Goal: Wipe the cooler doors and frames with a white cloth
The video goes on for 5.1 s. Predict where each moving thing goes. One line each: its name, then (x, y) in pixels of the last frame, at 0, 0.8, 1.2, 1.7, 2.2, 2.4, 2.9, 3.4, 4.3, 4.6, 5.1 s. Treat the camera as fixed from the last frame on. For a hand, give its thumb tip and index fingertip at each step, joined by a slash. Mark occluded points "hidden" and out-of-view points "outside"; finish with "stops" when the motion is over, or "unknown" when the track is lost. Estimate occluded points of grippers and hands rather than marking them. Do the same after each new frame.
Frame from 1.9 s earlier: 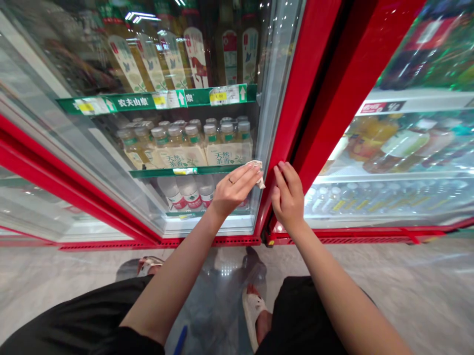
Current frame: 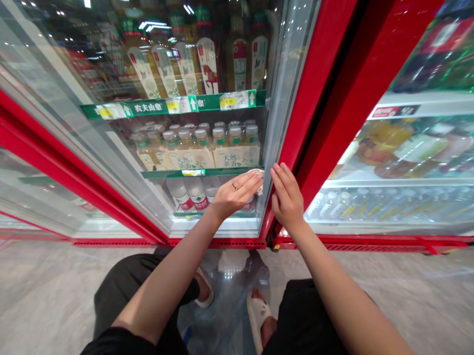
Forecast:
white cloth: (257, 178) (248, 181) (237, 180) (235, 175) (225, 171) (214, 174) (202, 174) (206, 171) (205, 169) (199, 167) (187, 166)
left hand: (252, 188)/(268, 181) (243, 189)/(259, 180) (233, 188)/(246, 180) (229, 186)/(244, 180) (220, 182)/(232, 172) (209, 183)/(221, 172) (205, 184)/(211, 177) (211, 186)/(211, 172) (206, 181)/(206, 165) (202, 177)/(202, 162) (189, 176)/(187, 161)
right hand: (279, 191)/(275, 173) (274, 191)/(270, 174) (263, 192)/(255, 175) (255, 191)/(244, 172) (252, 189)/(239, 172) (246, 190)/(233, 173) (224, 191)/(208, 175) (224, 190)/(206, 174) (237, 191)/(224, 171) (232, 191)/(217, 172) (224, 190)/(216, 170)

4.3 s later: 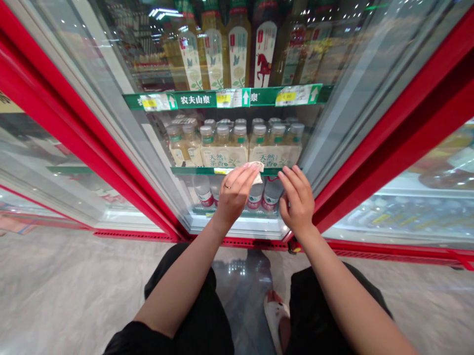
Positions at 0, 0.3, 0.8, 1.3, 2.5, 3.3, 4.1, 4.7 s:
white cloth: (256, 170) (250, 166) (237, 165) (221, 167) (226, 163) (218, 169) (194, 175) (194, 169)
left hand: (252, 181)/(262, 165) (247, 177)/(260, 162) (234, 176)/(242, 160) (219, 177)/(225, 163) (219, 176)/(230, 161) (212, 181)/(223, 167) (193, 184)/(198, 168) (192, 181)/(200, 165)
right hand: (285, 194)/(280, 173) (280, 194)/(275, 174) (265, 192)/(263, 171) (246, 194)/(250, 175) (241, 192)/(246, 175) (241, 193)/(248, 175) (227, 198)/(218, 181) (221, 197)/(211, 180)

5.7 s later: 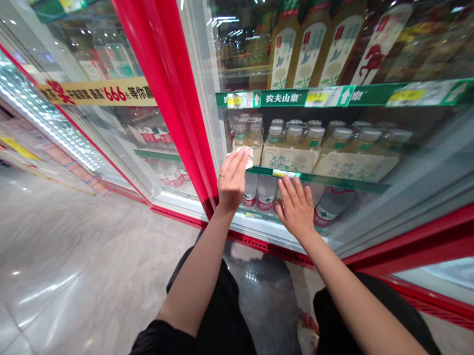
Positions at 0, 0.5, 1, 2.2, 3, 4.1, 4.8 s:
white cloth: (244, 157) (238, 151) (232, 150) (226, 156) (229, 165) (248, 161) (246, 163)
left hand: (241, 171)/(247, 152) (237, 167)/(245, 148) (232, 162)/(236, 141) (225, 164)/(223, 143) (228, 172)/(222, 152) (243, 173)/(253, 154) (244, 174)/(253, 156)
right hand: (277, 200)/(279, 181) (271, 204)/(268, 184) (271, 203)/(269, 185) (270, 204)/(268, 185) (271, 203)/(269, 185) (276, 206)/(271, 189) (292, 207)/(291, 188)

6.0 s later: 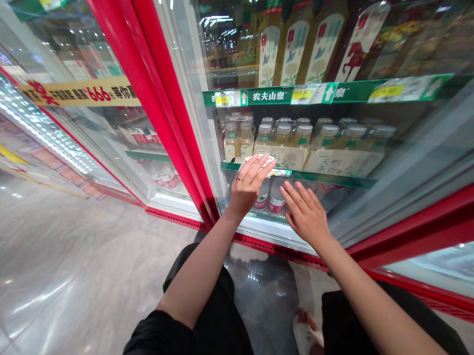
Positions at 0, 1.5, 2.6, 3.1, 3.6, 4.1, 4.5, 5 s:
white cloth: (264, 164) (264, 165) (268, 167) (273, 165) (277, 162) (285, 163) (306, 162) (309, 165)
left hand: (254, 177)/(273, 163) (258, 178)/(275, 164) (264, 178)/(280, 165) (270, 176)/(289, 160) (273, 174)/(291, 158) (281, 175)/(301, 161) (299, 176)/(327, 162) (299, 178)/(329, 160)
right hand: (286, 207)/(282, 190) (293, 206)/(292, 189) (304, 205)/(306, 187) (306, 206)/(309, 187) (313, 207)/(317, 189) (323, 212)/(328, 193) (340, 213)/(351, 192) (350, 210)/(372, 188)

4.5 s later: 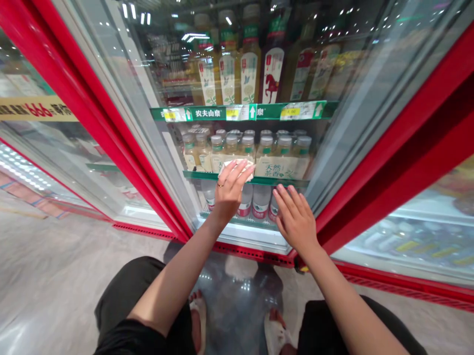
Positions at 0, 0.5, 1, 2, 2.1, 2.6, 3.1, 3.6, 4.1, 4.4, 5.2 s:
white cloth: (241, 169) (241, 171) (236, 177) (255, 171) (251, 163) (262, 161) (253, 161) (265, 163) (273, 158) (292, 176) (286, 174)
left hand: (239, 181)/(254, 168) (237, 182)/(253, 167) (235, 186)/(245, 171) (249, 183)/(267, 169) (247, 177)/(265, 161) (256, 176)/(277, 160) (249, 174)/(265, 156) (261, 178)/(280, 163) (269, 174)/(289, 156) (285, 191)/(310, 179) (282, 189)/(305, 176)
right hand: (278, 211)/(275, 192) (283, 207)/(284, 187) (284, 208)/(285, 188) (284, 208)/(284, 188) (285, 208)/(284, 188) (293, 206)/(296, 186) (296, 205)/(302, 185) (299, 205)/(307, 184) (306, 205)/(310, 180) (311, 206)/(319, 182) (321, 210)/(334, 188)

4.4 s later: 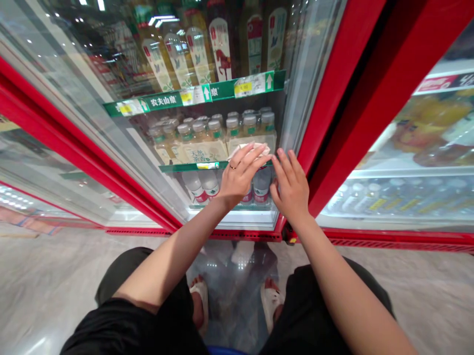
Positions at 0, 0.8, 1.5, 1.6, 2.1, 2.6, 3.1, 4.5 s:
white cloth: (252, 153) (246, 152) (276, 139) (274, 138) (295, 140) (298, 136) (301, 149) (277, 156)
left hand: (249, 168)/(268, 154) (245, 167)/(263, 151) (278, 158)/(301, 144) (277, 156)/(298, 140) (298, 162)/(319, 149) (307, 155)/(324, 147) (308, 168)/(320, 163) (273, 171)/(294, 158)
right hand: (277, 180)/(275, 155) (287, 182)/(288, 158) (301, 180)/(309, 154) (302, 180)/(308, 155) (303, 184)/(311, 160) (307, 190)/(308, 168) (304, 195)/(301, 176) (302, 188)/(307, 164)

